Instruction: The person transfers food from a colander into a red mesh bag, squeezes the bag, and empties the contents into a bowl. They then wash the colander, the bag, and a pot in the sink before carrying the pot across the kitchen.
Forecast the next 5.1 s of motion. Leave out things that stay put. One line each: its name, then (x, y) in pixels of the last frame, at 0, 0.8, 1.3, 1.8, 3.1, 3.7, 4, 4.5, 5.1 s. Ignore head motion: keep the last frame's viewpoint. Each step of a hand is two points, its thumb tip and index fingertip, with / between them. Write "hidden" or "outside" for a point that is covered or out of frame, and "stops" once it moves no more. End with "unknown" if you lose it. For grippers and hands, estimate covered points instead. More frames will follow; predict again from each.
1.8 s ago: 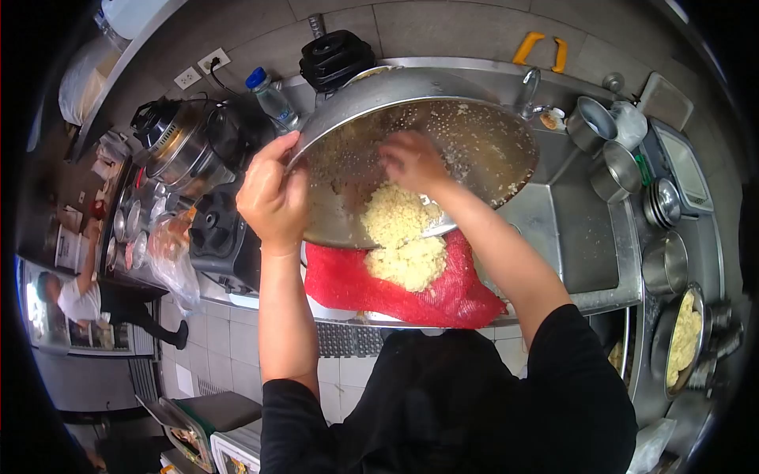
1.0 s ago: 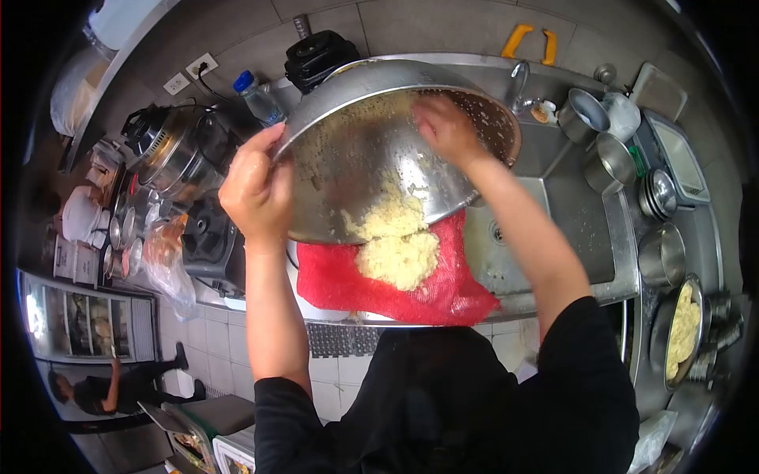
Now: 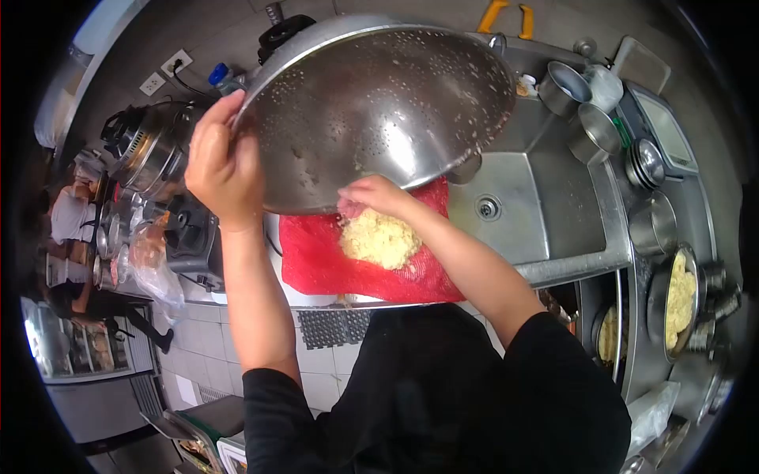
large steel colander bowl: (374, 116) (438, 113) (523, 186) (508, 195) stops
red mesh bag: (370, 263) (370, 263) (370, 263) (370, 263) (370, 263) (370, 263) (402, 203) (381, 227) (362, 233)
left hand: (244, 114)/(241, 117) (303, 95)/(293, 76) (476, 160)/(469, 157) (457, 193)/(457, 200) (493, 68)/(496, 83) (465, 119)/(460, 114) (420, 150)/(413, 136) (405, 185)/(395, 178) (379, 197)/(375, 169)
right hand: (342, 184)/(340, 197) (535, 160)/(531, 157) (587, 158)/(567, 166) (520, 89)/(520, 74) (516, 102)/(515, 94) (516, 73)/(511, 74) (475, 220)/(471, 226) (465, 224)/(463, 215) (432, 176)/(422, 164)

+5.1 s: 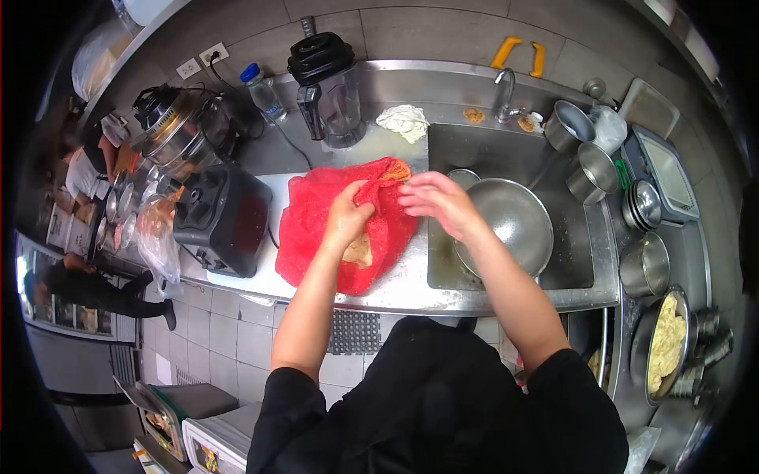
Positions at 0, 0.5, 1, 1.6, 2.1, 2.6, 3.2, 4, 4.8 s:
red mesh bag: (346, 225) (375, 217) (368, 225) (349, 217) (373, 218) (379, 218) (373, 217) (371, 206) (372, 216)
left hand: (372, 203)/(372, 178) (453, 193)/(461, 190) (344, 237)/(341, 216) (336, 268)/(327, 270) (378, 192)/(383, 191) (389, 257)/(395, 231) (392, 243)/(390, 225) (407, 218)/(422, 226) (412, 222)/(413, 216)
right hand: (418, 188)/(412, 178) (397, 244)/(399, 214) (397, 209)/(396, 200) (379, 206)/(385, 192) (360, 235)/(364, 216) (378, 237)/(381, 218) (384, 246)/(396, 232) (394, 250)/(405, 235) (409, 235)/(416, 222)

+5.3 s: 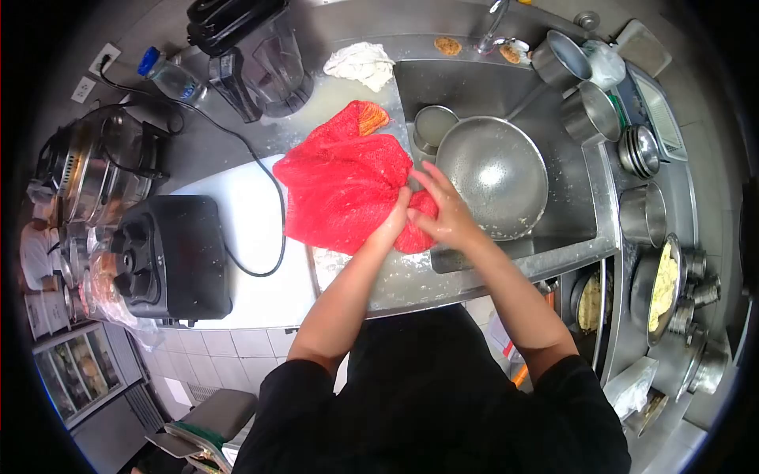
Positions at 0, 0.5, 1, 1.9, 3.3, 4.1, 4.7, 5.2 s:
red mesh bag: (350, 186) (352, 210) (361, 194) (358, 193) (384, 192) (698, 266) (695, 283) (717, 300)
left hand: (405, 182)/(411, 178) (403, 242)/(415, 226) (421, 231)/(417, 220) (415, 209)/(414, 202) (421, 196)/(427, 195) (718, 230)/(704, 224) (724, 277)/(716, 261) (733, 312)/(737, 296)
right hand: (413, 207)/(417, 174) (408, 275)/(405, 248) (406, 258)/(418, 240) (419, 234)/(428, 220) (436, 217)/(437, 204) (700, 294)/(700, 282) (676, 320)/(675, 318) (675, 314)/(680, 311)

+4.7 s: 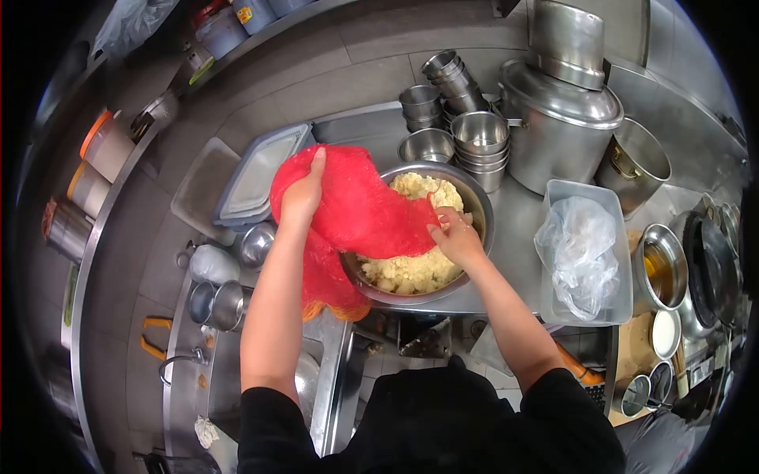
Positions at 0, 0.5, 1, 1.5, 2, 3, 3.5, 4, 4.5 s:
red mesh bag: (346, 219) (344, 171) (322, 143) (216, 194) (177, 382) (219, 418) (216, 397) (191, 422) (203, 412)
pile of pale yellow food pulp: hidden (416, 230) (389, 248) hidden hidden hidden hidden hidden hidden
left hand: (319, 148)/(317, 162) (361, 93)/(343, 86) (292, 54)/(272, 44) (166, 119)/(144, 122) (132, 342)/(125, 339) (198, 406)/(208, 410) (190, 377)/(195, 376) (164, 418)/(166, 416) (178, 412)/(176, 411)
right hand: (430, 224)/(438, 211) (417, 230)/(426, 203) (403, 219)/(405, 202) (388, 226)/(385, 217) (309, 249)/(301, 226) (211, 357)/(200, 349) (177, 380)/(178, 374) (201, 398)/(209, 396) (190, 398)/(194, 393)

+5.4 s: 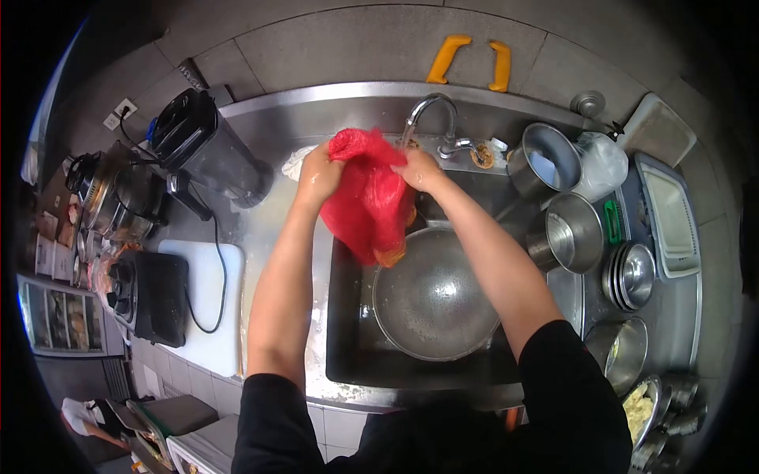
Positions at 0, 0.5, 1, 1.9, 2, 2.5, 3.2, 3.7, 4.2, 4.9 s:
red mesh bag: (368, 196) (377, 188) (424, 202) (373, 177) (371, 176) (406, 177) (395, 191) (392, 179) (392, 184) (397, 190)
left hand: (343, 148)/(345, 137) (336, 157)/(341, 140) (422, 163)/(429, 155) (372, 194)/(400, 187) (394, 204)/(435, 195) (387, 157)/(368, 148) (383, 189)/(381, 181) (342, 185)/(328, 173) (365, 184)/(355, 172) (408, 210)/(374, 165)
right hand: (390, 163)/(392, 150) (413, 157)/(407, 143) (436, 175)/(436, 136) (373, 122)/(371, 115) (371, 120)/(369, 114) (416, 119)/(416, 108) (403, 160)/(403, 143) (397, 150)/(396, 134) (398, 155)/(395, 142) (392, 143)/(380, 129)

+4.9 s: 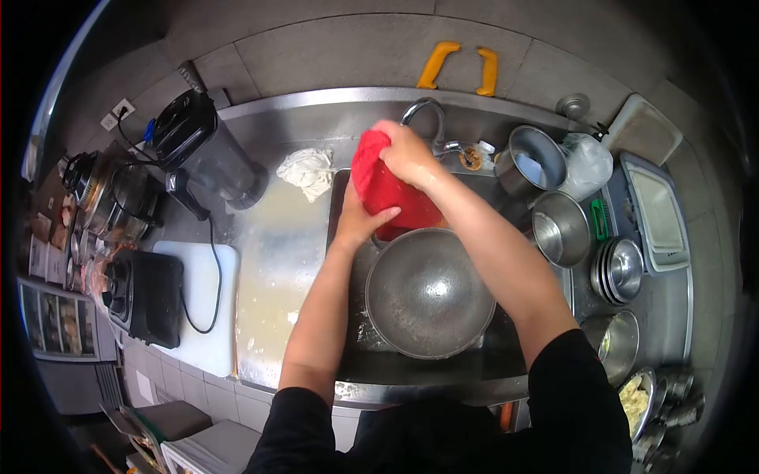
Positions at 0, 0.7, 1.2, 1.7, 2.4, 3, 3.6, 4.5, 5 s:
large steel colander bowl: (429, 293) (429, 293) (429, 293) (429, 293) (429, 293) (428, 294) (425, 295) (410, 295) (415, 296)
red mesh bag: (389, 190) (439, 81) (457, 128) (437, 153) (433, 146) (419, 140) (419, 140) (428, 142) (456, 142)
left hand: (399, 208)/(367, 166) (399, 63)/(401, 47) (447, 89)/(446, 74) (440, 116)/(454, 101) (429, 126)/(435, 102) (372, 164)/(369, 167) (379, 172)/(372, 179) (406, 112)/(401, 118) (456, 144)/(445, 144)
right hand: (384, 144)/(374, 131) (540, 93)/(541, 85) (519, 147)/(521, 139) (464, 199)/(464, 197) (458, 218)/(459, 212) (480, 271)/(492, 261) (483, 274)/(487, 266) (454, 247)/(453, 240) (451, 246)/(450, 238)

